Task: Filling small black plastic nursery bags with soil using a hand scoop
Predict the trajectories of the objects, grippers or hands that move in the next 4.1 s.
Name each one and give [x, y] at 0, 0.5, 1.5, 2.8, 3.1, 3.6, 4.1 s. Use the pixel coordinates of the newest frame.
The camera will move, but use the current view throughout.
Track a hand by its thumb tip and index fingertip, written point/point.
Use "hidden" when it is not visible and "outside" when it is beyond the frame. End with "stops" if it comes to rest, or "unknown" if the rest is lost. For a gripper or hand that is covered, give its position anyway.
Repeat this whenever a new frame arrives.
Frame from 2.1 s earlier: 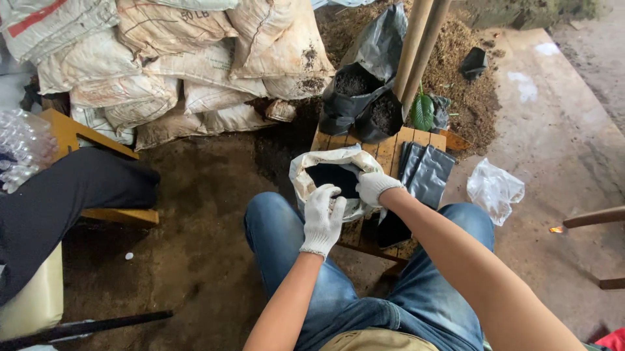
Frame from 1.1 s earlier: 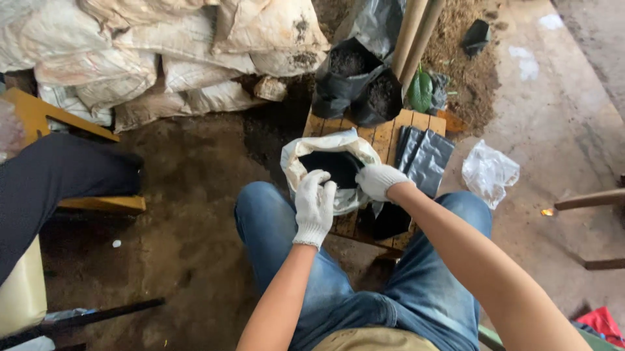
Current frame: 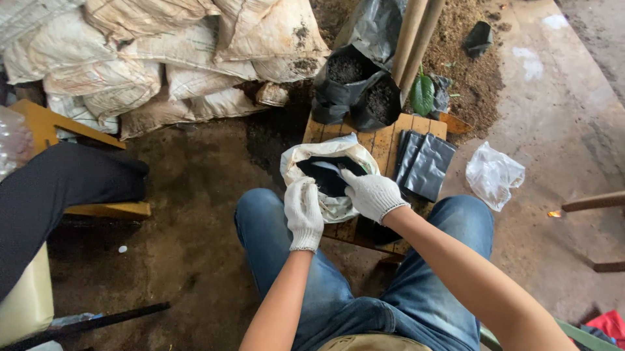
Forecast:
blue plastic hand scoop: [334, 170] [348, 181] [347, 180] [411, 190] [432, 214] [425, 230] [418, 232]
left hand: [312, 184]/[311, 181] [311, 183]/[308, 181] [315, 180]/[311, 179] [355, 204]/[353, 193] [364, 210]/[362, 203] [383, 218]/[369, 212] [372, 214]/[365, 213]
right hand: [346, 192]/[348, 179] [356, 193]/[365, 193] [363, 177]/[369, 163] [462, 186]/[444, 184] [478, 209]/[462, 207] [429, 231]/[424, 222] [418, 236]/[415, 224]

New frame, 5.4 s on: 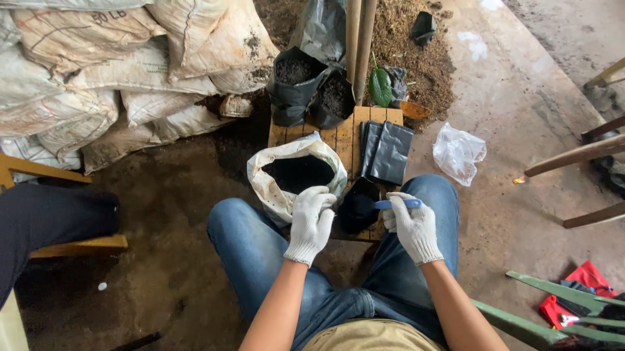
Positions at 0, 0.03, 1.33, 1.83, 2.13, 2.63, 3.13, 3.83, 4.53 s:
blue plastic hand scoop: [384, 205] [384, 205] [384, 207] [376, 178] [335, 179] [312, 184] [331, 173] [366, 180] [380, 214]
left hand: [330, 206]/[333, 201] [329, 205]/[333, 201] [333, 202]/[335, 200] [302, 192]/[303, 188] [282, 194]/[281, 191] [279, 192]/[281, 188] [281, 192]/[283, 188] [319, 195]/[319, 189] [331, 197]/[330, 190]
right hand: [393, 198]/[388, 196] [392, 198]/[386, 197] [390, 200]/[386, 198] [394, 174]/[385, 171] [328, 181]/[325, 173] [311, 188]/[305, 183] [342, 164]/[339, 163] [396, 171]/[387, 168] [380, 212]/[376, 208]

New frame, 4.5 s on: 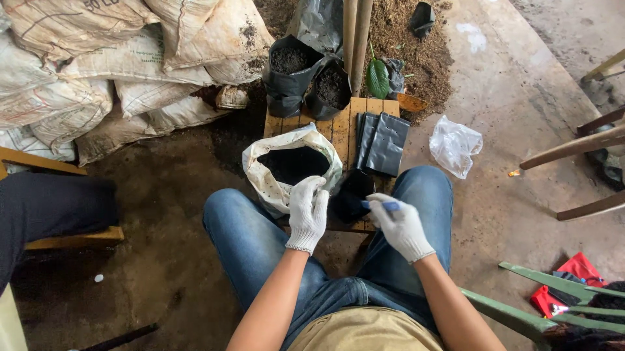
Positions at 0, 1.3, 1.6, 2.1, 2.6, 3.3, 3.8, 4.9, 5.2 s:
blue plastic hand scoop: [374, 205] [373, 209] [377, 194] [376, 194] [372, 209] [379, 208] [382, 210] [378, 202] [380, 190]
left hand: [325, 188]/[324, 180] [324, 188]/[324, 181] [324, 188]/[324, 182] [329, 189]/[328, 183] [328, 190]/[327, 184] [328, 189]/[327, 183] [327, 189]/[326, 184] [323, 188]/[323, 182] [299, 181]/[302, 177]
right hand: [374, 202]/[370, 198] [371, 204]/[367, 202] [378, 190]/[374, 187] [368, 192]/[368, 186] [359, 212]/[361, 206] [363, 203]/[363, 209] [367, 203]/[366, 202] [380, 197]/[372, 198] [418, 182]/[393, 184]

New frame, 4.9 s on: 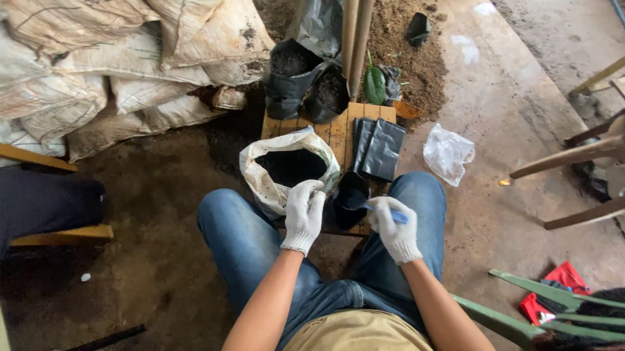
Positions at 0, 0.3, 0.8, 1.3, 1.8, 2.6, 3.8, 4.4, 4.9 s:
blue plastic hand scoop: [374, 208] [377, 195] [322, 180] [318, 176] [306, 180] [364, 189] [378, 214] [371, 218] [378, 213]
left hand: [320, 192]/[320, 186] [297, 184]/[300, 179] [273, 183]/[272, 177] [268, 182]/[268, 176] [267, 183]/[271, 174] [311, 186]/[304, 166] [330, 196]/[335, 188] [329, 192]/[330, 183] [329, 192]/[329, 183]
right hand: [376, 203]/[369, 203] [414, 188]/[390, 190] [319, 182]/[314, 173] [308, 175]/[302, 166] [314, 181]/[305, 176] [413, 177]/[378, 180] [374, 205]/[360, 204] [359, 207]/[354, 205] [365, 203]/[361, 202]

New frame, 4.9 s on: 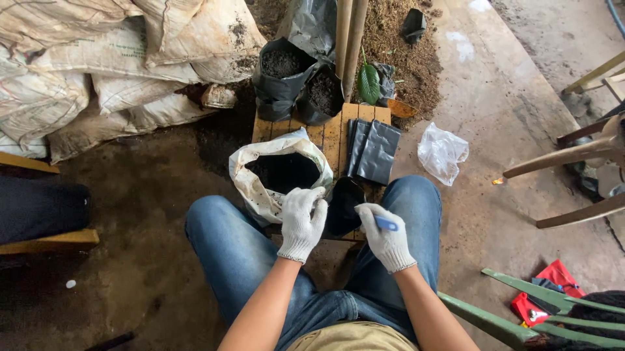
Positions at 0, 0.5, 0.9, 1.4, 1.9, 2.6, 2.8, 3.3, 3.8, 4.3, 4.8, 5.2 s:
left hand: [324, 199]/[323, 189] [324, 199]/[324, 191] [324, 199]/[324, 191] [323, 198]/[323, 191] [324, 198]/[324, 189] [334, 206]/[325, 189] [339, 211]/[330, 190] [319, 203]/[324, 189] [331, 200]/[323, 183] [330, 187]/[335, 182] [315, 195]/[309, 183] [316, 205]/[311, 195]

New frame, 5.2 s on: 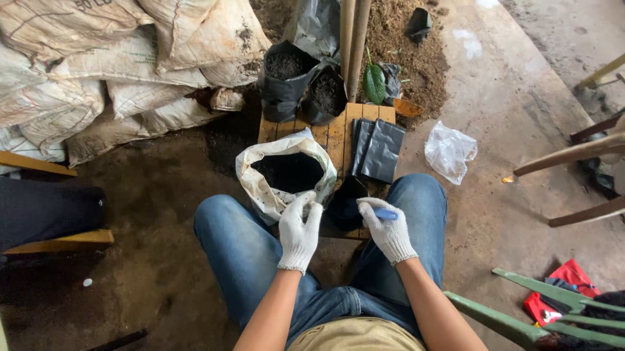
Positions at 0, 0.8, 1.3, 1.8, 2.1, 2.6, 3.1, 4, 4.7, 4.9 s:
blue plastic hand scoop: [375, 212] [372, 209] [364, 187] [319, 172] [319, 176] [315, 173] [305, 166] [316, 166] [373, 190] [383, 201]
left hand: [318, 204]/[313, 194] [285, 192]/[281, 183] [266, 177]/[261, 169] [271, 177]/[268, 170] [271, 176]/[268, 169] [268, 172]/[267, 167] [259, 171]/[261, 166] [266, 173]/[266, 167] [315, 191]/[315, 179] [322, 196]/[322, 186]
right hand: [362, 205]/[358, 202] [361, 201]/[361, 209] [364, 175]/[356, 185] [306, 171]/[306, 166] [304, 176]/[308, 176] [303, 168]/[303, 169] [294, 168]/[291, 161] [314, 161]/[315, 160] [388, 178]/[377, 183] [393, 190]/[384, 194]

